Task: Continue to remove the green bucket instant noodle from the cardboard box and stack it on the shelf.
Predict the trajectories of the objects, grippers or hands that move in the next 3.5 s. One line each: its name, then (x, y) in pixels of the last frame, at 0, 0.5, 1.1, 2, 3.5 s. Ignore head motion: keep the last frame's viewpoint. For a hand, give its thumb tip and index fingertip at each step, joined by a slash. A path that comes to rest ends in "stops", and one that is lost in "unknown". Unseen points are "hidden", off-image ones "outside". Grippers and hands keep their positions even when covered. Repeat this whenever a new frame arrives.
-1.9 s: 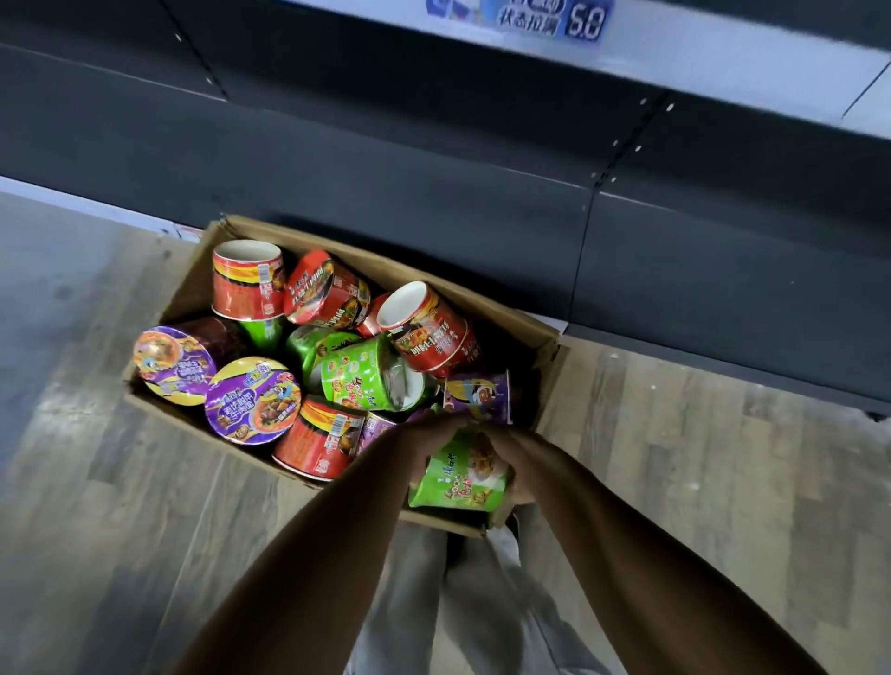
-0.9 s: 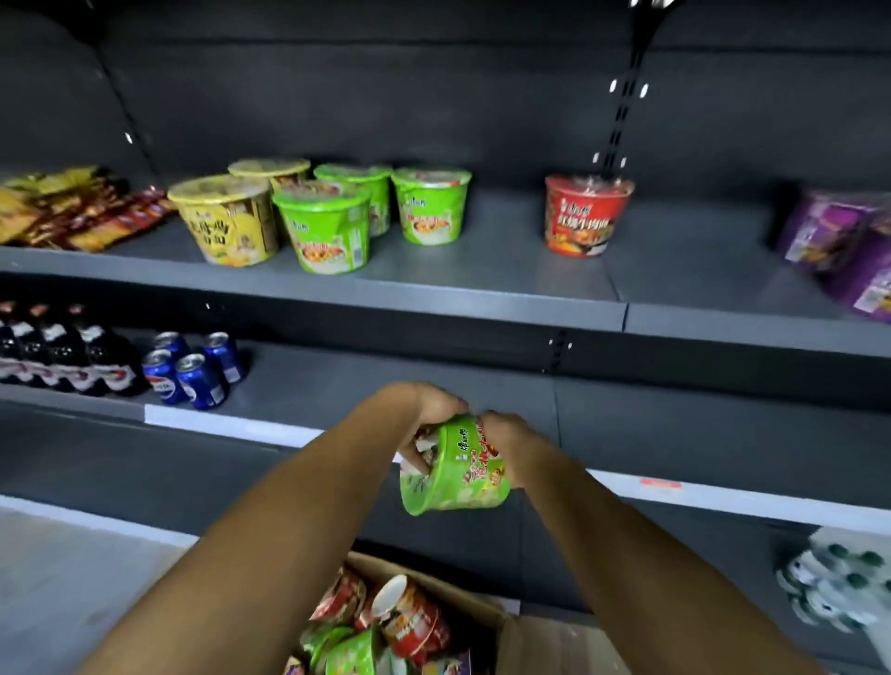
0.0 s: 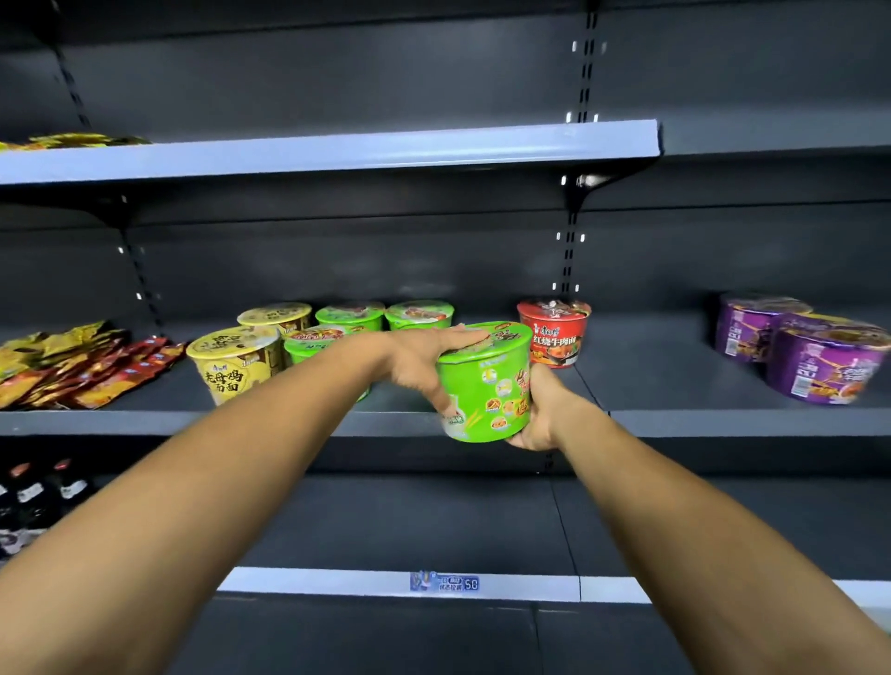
green instant noodle bucket: (486, 384) (471, 377) (432, 373) (419, 371) (414, 369)
left hand: (451, 416)/(486, 330) (480, 370)/(464, 361) (454, 366)/(434, 335) (396, 365)/(408, 334) (386, 358)/(400, 332)
right hand: (514, 370)/(485, 383) (512, 346)/(495, 367) (440, 329)/(438, 332) (430, 373)/(427, 329) (423, 371)/(424, 326)

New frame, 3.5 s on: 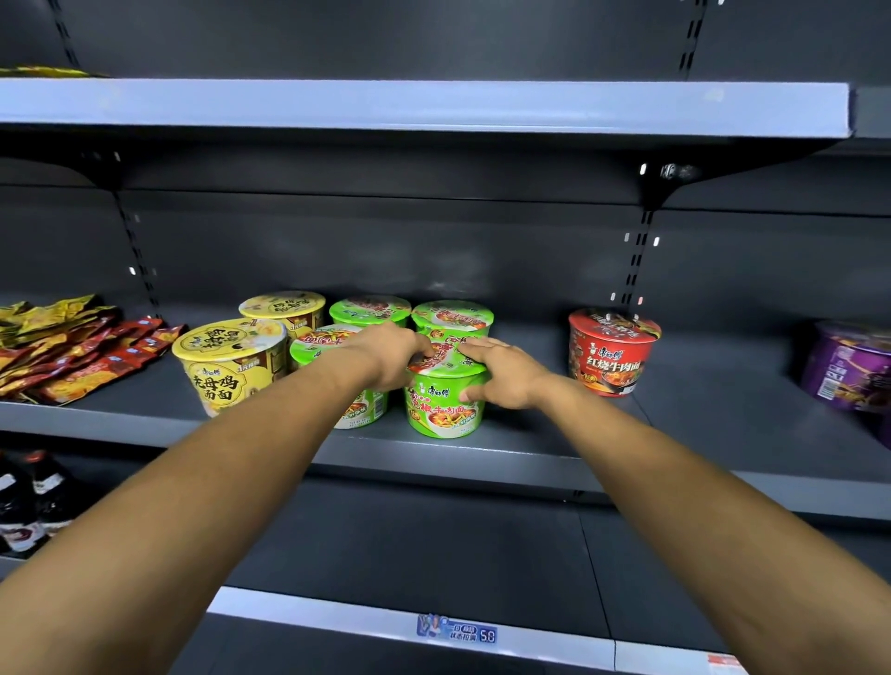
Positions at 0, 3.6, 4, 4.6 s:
right hand: (458, 395)/(460, 337) outside outside outside

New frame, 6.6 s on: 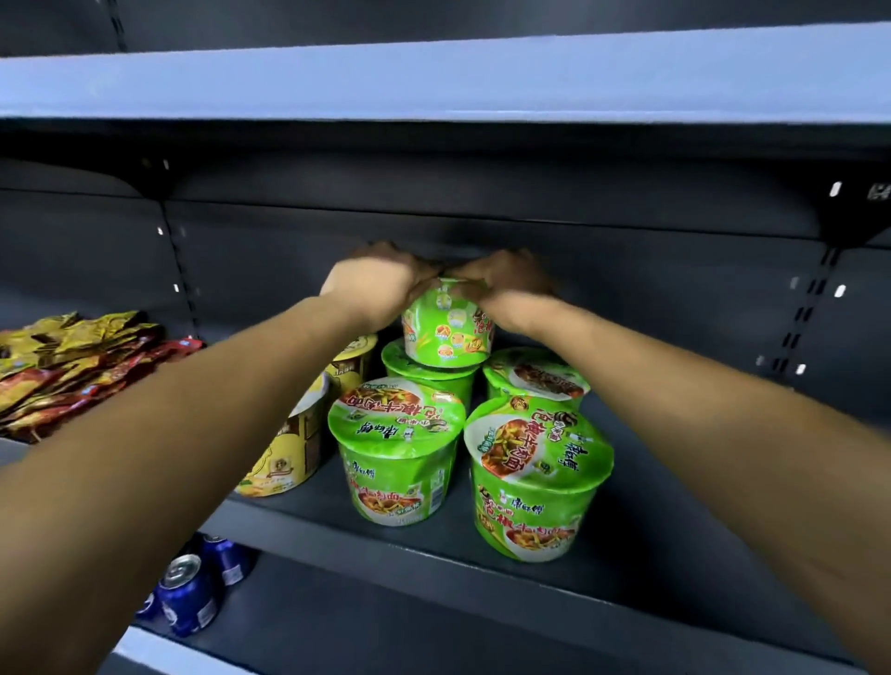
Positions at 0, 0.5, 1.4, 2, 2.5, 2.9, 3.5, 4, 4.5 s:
left hand: (442, 278)/(446, 265) (438, 297)/(434, 272) (428, 312)/(412, 270) (427, 310)/(410, 273) (411, 303)/(415, 271) (373, 307)/(408, 260) (354, 353)/(357, 287) (424, 485)/(415, 406) outside
right hand: (451, 285)/(443, 274) (486, 314)/(455, 274) (451, 310)/(445, 276) (448, 309)/(443, 279) (448, 307)/(445, 279) (462, 313)/(450, 269) (465, 350)/(466, 296) (438, 476)/(431, 419) outside

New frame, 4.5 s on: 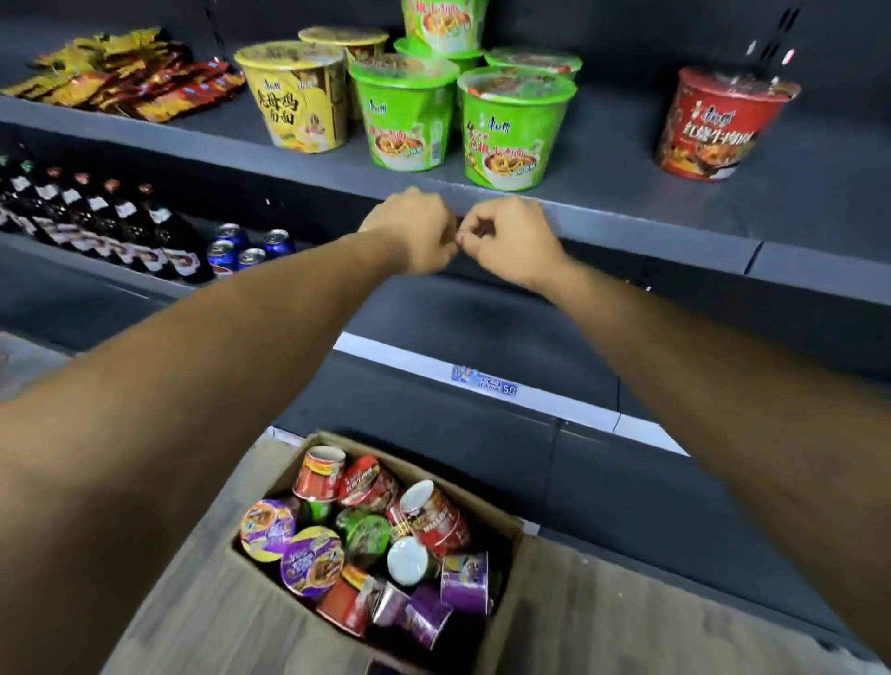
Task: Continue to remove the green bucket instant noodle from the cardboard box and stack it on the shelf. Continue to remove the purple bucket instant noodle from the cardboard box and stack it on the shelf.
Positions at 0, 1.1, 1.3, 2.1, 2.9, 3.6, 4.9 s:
purple instant noodle bucket: (465, 582) (465, 582) (465, 582) (468, 585) (475, 522) (538, 467) outside
left hand: (454, 244)/(442, 248) (427, 520)/(419, 510) (440, 534)/(435, 527) (469, 573)/(459, 562) (488, 482)/(469, 474) (589, 431)/(560, 413) outside
right hand: (465, 237)/(461, 242) (445, 531)/(462, 513) (467, 550)/(483, 532) (481, 562)/(482, 565) (492, 478)/(494, 498) (552, 377)/(552, 404) outside

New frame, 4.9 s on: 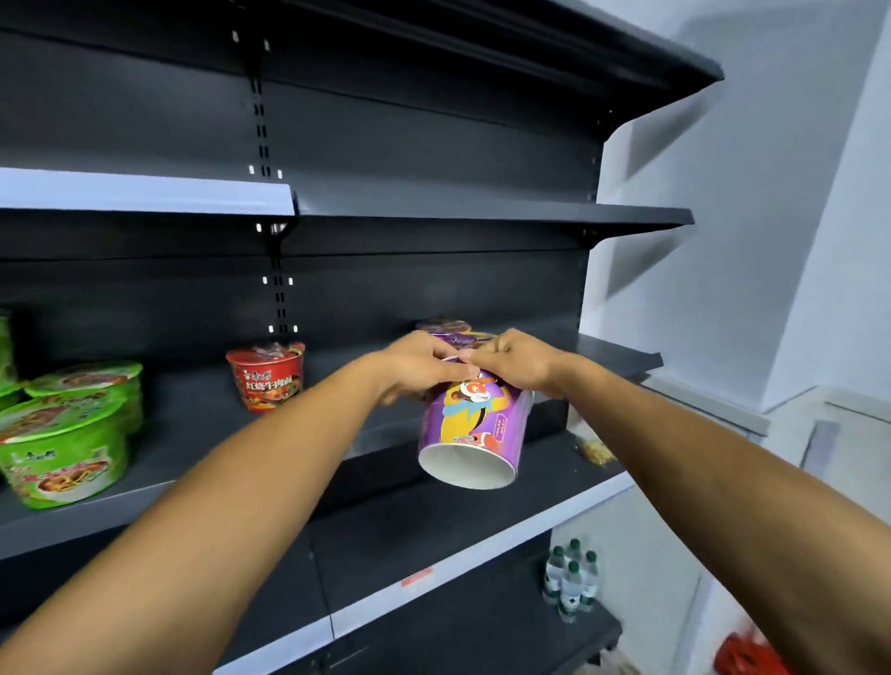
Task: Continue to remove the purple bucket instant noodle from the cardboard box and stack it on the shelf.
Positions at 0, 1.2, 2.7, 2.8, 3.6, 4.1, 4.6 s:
purple instant noodle bucket: (475, 425) (487, 304) (480, 311) (476, 310) (455, 303) (461, 303) (463, 300)
left hand: (481, 372)/(472, 374) (486, 281)/(479, 268) (470, 310)/(462, 291) (465, 310)/(459, 290) (436, 305)/(433, 283) (462, 282)/(453, 282) (465, 289)/(450, 283)
right hand: (457, 352)/(466, 381) (477, 269)/(475, 277) (466, 276)/(468, 283) (462, 277)/(464, 284) (456, 276)/(450, 279) (457, 306)/(450, 284) (465, 311)/(451, 279)

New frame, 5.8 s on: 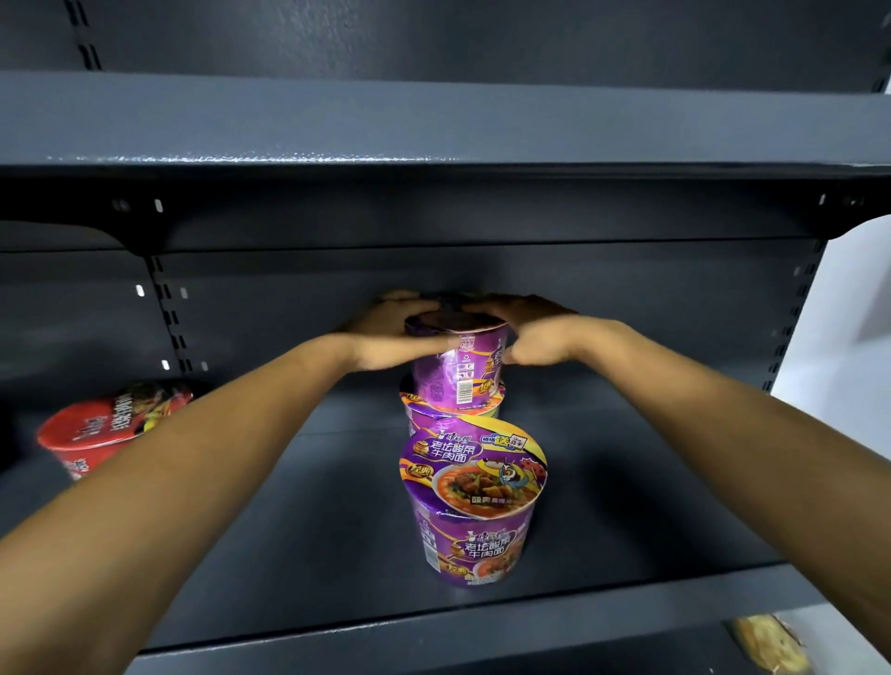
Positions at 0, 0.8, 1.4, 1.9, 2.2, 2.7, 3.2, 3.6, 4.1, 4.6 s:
left hand: (461, 339)/(444, 303) (439, 334)/(452, 295) (455, 339)/(443, 300) (447, 339)/(443, 305) (453, 337)/(444, 304) (456, 337)/(443, 302) (437, 302)/(414, 278) (322, 370)/(300, 358) outside unknown
right hand: (487, 360)/(467, 311) (477, 357)/(454, 313) (458, 364)/(457, 306) (479, 357)/(463, 302) (483, 356)/(464, 302) (482, 357)/(464, 301) (468, 328)/(441, 288) (345, 337)/(338, 331) outside unknown

